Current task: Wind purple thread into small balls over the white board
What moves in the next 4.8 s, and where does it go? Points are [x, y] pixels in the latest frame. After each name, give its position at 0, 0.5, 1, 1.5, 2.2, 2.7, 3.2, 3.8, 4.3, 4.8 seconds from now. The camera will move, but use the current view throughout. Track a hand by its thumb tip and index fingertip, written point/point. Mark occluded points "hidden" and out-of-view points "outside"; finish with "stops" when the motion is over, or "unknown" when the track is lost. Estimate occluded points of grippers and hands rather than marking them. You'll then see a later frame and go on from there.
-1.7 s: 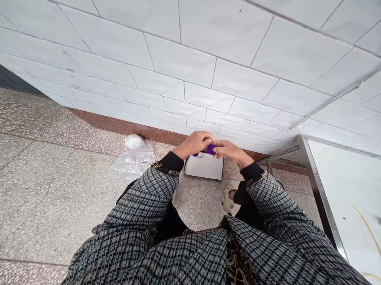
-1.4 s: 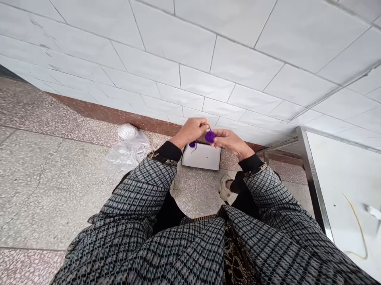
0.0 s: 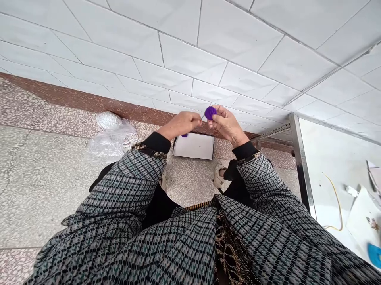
larger purple yarn ball: [210, 113] [202, 127] [205, 130] [219, 106] [248, 97] [218, 106] [210, 132] [219, 124] [206, 139] [209, 120]
left hand: [201, 123]/[200, 128] [197, 118]/[196, 123] [200, 121]/[197, 126] [211, 134]/[211, 138] [199, 125]/[203, 118] [210, 116]/[212, 118] [202, 124]/[200, 130] [202, 125]/[198, 129] [201, 124]/[199, 129] [205, 133]/[202, 137]
right hand: [208, 116]/[210, 110] [201, 133]/[201, 124] [205, 134]/[202, 127] [217, 105]/[220, 105] [253, 98]/[245, 88] [219, 106]/[215, 106] [210, 137]/[206, 130] [219, 126]/[213, 119] [207, 143]/[203, 135] [208, 124]/[209, 118]

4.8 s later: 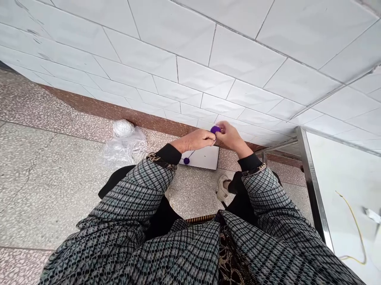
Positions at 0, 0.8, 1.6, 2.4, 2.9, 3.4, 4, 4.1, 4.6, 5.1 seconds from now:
larger purple yarn ball: [215, 131] [227, 119] [210, 142] [221, 152] [228, 140] [226, 120] [222, 122] [214, 143] [212, 139] [230, 115]
left hand: [212, 142]/[208, 146] [211, 137]/[207, 141] [206, 134]/[203, 138] [207, 144]/[206, 146] [204, 136]/[211, 121] [211, 137]/[211, 142] [212, 150]/[208, 153] [210, 143]/[207, 147] [204, 134]/[201, 139] [210, 134]/[211, 138]
right hand: [214, 134]/[216, 128] [226, 123]/[224, 116] [212, 147]/[207, 139] [223, 157]/[214, 149] [231, 140]/[219, 137] [227, 122]/[222, 117] [218, 127]/[222, 122] [211, 146]/[211, 138] [212, 145]/[210, 135] [231, 118]/[230, 113]

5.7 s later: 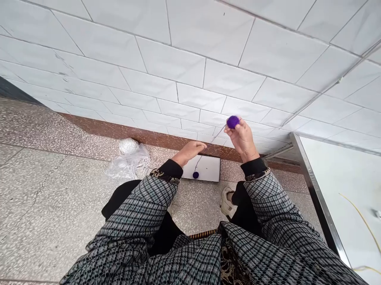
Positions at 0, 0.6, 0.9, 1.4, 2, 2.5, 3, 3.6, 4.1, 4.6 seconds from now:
larger purple yarn ball: [233, 122] [218, 135] [213, 155] [220, 162] [216, 144] [210, 150] [216, 139] [225, 135] [210, 145] [207, 153]
left hand: [205, 147]/[206, 146] [212, 151]/[212, 156] [206, 156]/[202, 160] [201, 152]/[201, 155] [211, 142]/[200, 153] [203, 142]/[201, 147] [203, 145]/[201, 150] [201, 143]/[202, 147] [205, 149]/[202, 155] [202, 144]/[200, 149]
right hand: [229, 124]/[231, 121] [215, 134]/[219, 131] [213, 159]/[211, 154] [222, 165]/[214, 161] [217, 145]/[209, 136] [210, 154]/[208, 145] [214, 145]/[212, 135] [228, 133]/[221, 127] [208, 150]/[209, 143] [208, 157]/[207, 146]

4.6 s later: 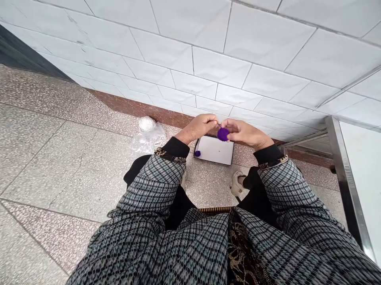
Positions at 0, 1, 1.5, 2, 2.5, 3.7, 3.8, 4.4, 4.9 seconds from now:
larger purple yarn ball: [223, 134] [236, 118] [227, 126] [236, 124] [235, 128] [254, 105] [253, 105] [233, 131] [255, 103]
left hand: [218, 124]/[215, 129] [218, 131]/[216, 136] [215, 130]/[215, 135] [216, 132]/[215, 137] [215, 132]/[213, 136] [221, 127]/[220, 128] [221, 126]/[221, 129] [220, 132]/[216, 139] [221, 131]/[223, 134]
right hand: [224, 138]/[224, 126] [233, 122]/[233, 116] [226, 133]/[225, 123] [234, 128]/[231, 120] [235, 132]/[230, 121] [256, 105]/[256, 107] [254, 105]/[255, 108] [233, 135]/[230, 126] [254, 99]/[250, 102]

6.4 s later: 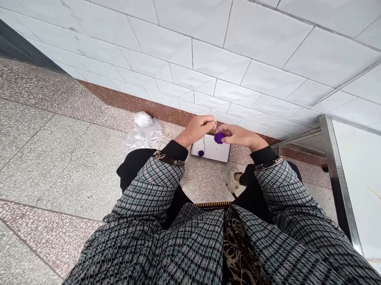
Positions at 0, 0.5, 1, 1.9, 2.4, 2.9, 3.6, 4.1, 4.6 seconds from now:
larger purple yarn ball: [219, 138] [219, 141] [220, 140] [220, 140] [245, 94] [235, 111] [240, 96] [229, 96] [260, 83]
left hand: [215, 126]/[213, 132] [214, 128]/[213, 134] [215, 128]/[215, 133] [216, 132]/[214, 137] [222, 117]/[222, 119] [227, 117]/[224, 123] [218, 122]/[215, 127] [220, 123]/[218, 129] [220, 113]/[221, 117]
right hand: [220, 140]/[219, 129] [220, 140]/[221, 129] [222, 139]/[222, 128] [220, 141]/[220, 132] [244, 91]/[238, 93] [234, 113]/[237, 108] [233, 100]/[234, 100] [231, 90]/[230, 93] [263, 77]/[256, 86]

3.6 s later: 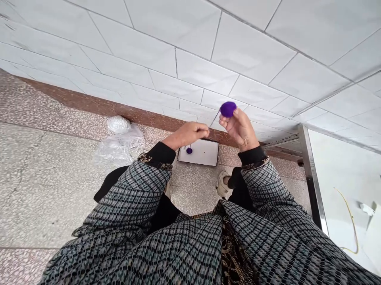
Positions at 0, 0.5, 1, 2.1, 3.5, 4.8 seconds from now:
larger purple yarn ball: [228, 109] [217, 109] [247, 95] [228, 107] [234, 112] [209, 140]
left hand: [207, 134]/[203, 139] [209, 136]/[207, 142] [208, 125]/[210, 129] [209, 135]/[204, 141] [210, 129]/[204, 135] [207, 131]/[203, 137]
right hand: [221, 115]/[222, 112] [219, 105]/[218, 105] [250, 90]/[243, 97] [223, 111]/[218, 109] [234, 116]/[228, 107] [211, 140]/[211, 130]

